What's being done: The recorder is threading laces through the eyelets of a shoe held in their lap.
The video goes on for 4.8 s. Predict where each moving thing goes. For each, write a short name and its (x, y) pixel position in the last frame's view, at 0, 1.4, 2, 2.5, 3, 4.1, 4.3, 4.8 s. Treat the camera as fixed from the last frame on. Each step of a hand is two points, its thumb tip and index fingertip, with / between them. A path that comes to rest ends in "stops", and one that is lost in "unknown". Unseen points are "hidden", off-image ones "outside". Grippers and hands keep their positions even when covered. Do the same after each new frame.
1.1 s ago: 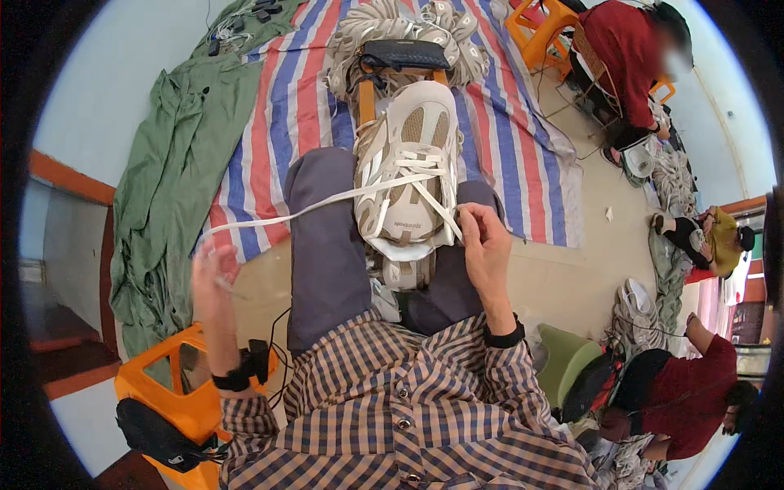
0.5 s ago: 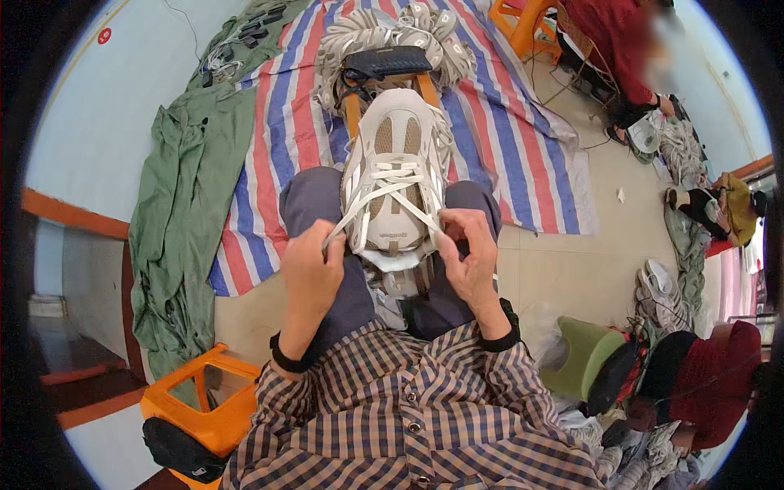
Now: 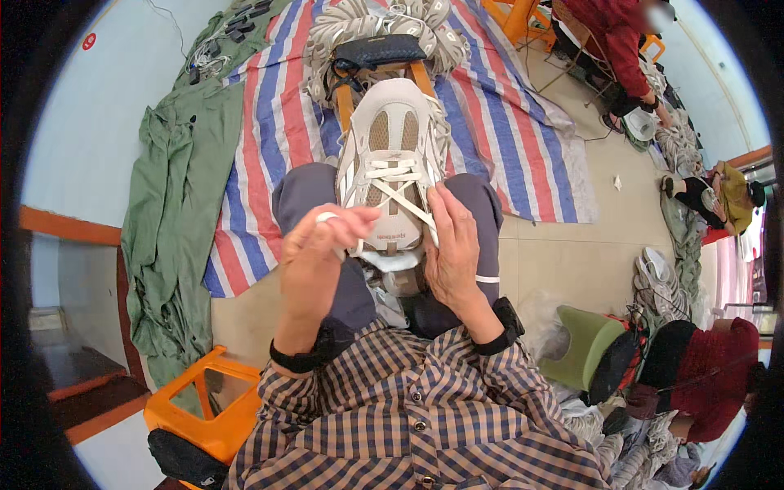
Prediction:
left hand: (328, 222)/(356, 243) (312, 255)/(332, 277) (311, 260)/(328, 269) (369, 208)/(371, 174) (377, 185)/(401, 161) (348, 227)/(333, 196) (344, 230)/(338, 208) (306, 209)/(311, 204)
right hand: (429, 231)/(434, 189) (430, 220)/(429, 178) (463, 251)/(451, 218) (461, 237)/(453, 221) (445, 243)/(445, 222) (501, 244)/(502, 222) (471, 237)/(477, 212) (504, 207)/(501, 200)

